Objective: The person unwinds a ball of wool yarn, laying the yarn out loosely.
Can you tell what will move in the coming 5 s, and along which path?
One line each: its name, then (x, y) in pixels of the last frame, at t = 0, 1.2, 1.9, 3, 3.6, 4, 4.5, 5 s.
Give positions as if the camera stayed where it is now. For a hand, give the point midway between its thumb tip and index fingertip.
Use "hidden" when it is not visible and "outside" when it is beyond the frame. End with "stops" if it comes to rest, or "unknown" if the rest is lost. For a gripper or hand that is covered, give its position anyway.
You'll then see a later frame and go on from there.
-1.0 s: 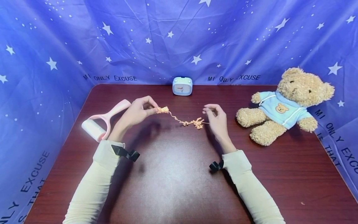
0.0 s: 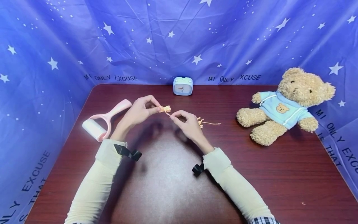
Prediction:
small ball of peach yarn: (166, 109) (166, 110) (163, 109) (161, 110) (159, 109) (158, 109) stops
left hand: (162, 108) (162, 109) (159, 109) (157, 108) (156, 108) stops
right hand: (173, 117) (198, 103) (220, 98) (239, 95) (250, 94) (252, 95) (251, 95) (229, 105)

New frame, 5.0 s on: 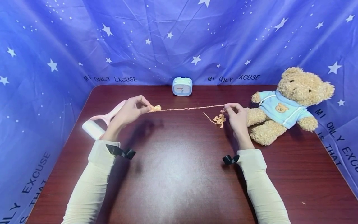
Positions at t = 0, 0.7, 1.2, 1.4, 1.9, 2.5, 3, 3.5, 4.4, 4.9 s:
small ball of peach yarn: (156, 108) (159, 110) (162, 110) (163, 111) (163, 113) (161, 113) (159, 108) (162, 113) (152, 105) (150, 107)
left hand: (153, 108) (155, 109) (158, 109) (159, 110) (160, 112) (158, 110) (160, 107) (161, 110) (150, 105) (152, 102)
right hand: (229, 105) (215, 111) (179, 113) (170, 116) (177, 109) (195, 107) (205, 103) (213, 100) (231, 95) (234, 95)

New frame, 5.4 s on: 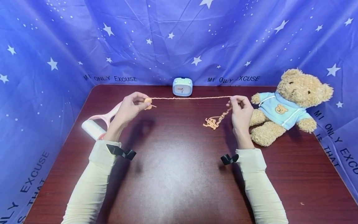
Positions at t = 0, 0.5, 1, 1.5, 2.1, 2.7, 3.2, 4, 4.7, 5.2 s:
small ball of peach yarn: (148, 103) (153, 103) (156, 104) (159, 106) (162, 107) (157, 103) (157, 104) (156, 102) (153, 101) (149, 101)
left hand: (152, 101) (155, 101) (158, 102) (160, 104) (161, 105) (159, 100) (158, 101) (157, 100) (153, 98) (150, 97)
right hand: (235, 97) (221, 108) (213, 113) (190, 110) (171, 113) (185, 110) (196, 105) (211, 100) (226, 96) (237, 93)

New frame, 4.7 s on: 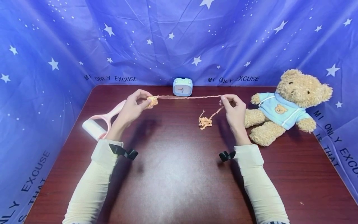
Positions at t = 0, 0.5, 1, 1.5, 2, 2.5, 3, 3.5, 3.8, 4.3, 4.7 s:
small ball of peach yarn: (153, 101) (150, 101) (147, 100) (146, 101) (149, 100) (151, 100) (155, 102) (160, 104) (160, 105) (154, 101) (153, 103)
left hand: (153, 98) (150, 97) (147, 97) (146, 96) (149, 95) (152, 96) (155, 98) (160, 102) (160, 102) (153, 98) (153, 99)
right hand: (226, 96) (237, 93) (247, 93) (243, 94) (224, 104) (216, 110) (200, 106) (173, 109) (171, 112) (189, 110) (209, 101)

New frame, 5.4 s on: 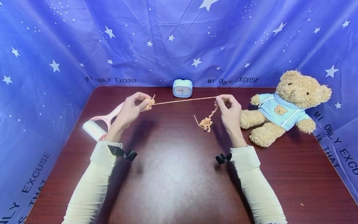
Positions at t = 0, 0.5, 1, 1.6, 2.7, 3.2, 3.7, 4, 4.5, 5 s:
small ball of peach yarn: (150, 103) (148, 103) (145, 103) (148, 100) (158, 104) (159, 105) (156, 107) (154, 105) (149, 105) (144, 102)
left hand: (153, 100) (149, 100) (145, 99) (150, 98) (157, 101) (157, 103) (156, 104) (154, 102) (152, 103) (145, 101)
right hand: (221, 97) (236, 92) (242, 93) (218, 111) (178, 111) (170, 110) (194, 96) (206, 96) (227, 90) (240, 88)

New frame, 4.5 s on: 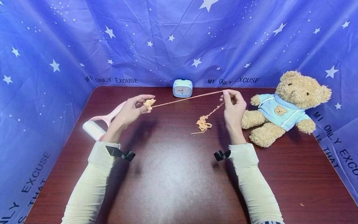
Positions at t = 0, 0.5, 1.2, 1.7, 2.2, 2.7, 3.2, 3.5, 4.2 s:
small ball of peach yarn: (149, 105) (144, 102) (142, 102) (144, 101) (147, 102) (149, 103) (151, 104) stops
left hand: (152, 103) (145, 101) (143, 100) (147, 98) (151, 98) (152, 99) (154, 100) stops
right hand: (227, 90) (240, 88) (243, 89) (228, 98) (211, 114) (209, 116) (203, 113) (191, 110) (170, 114)

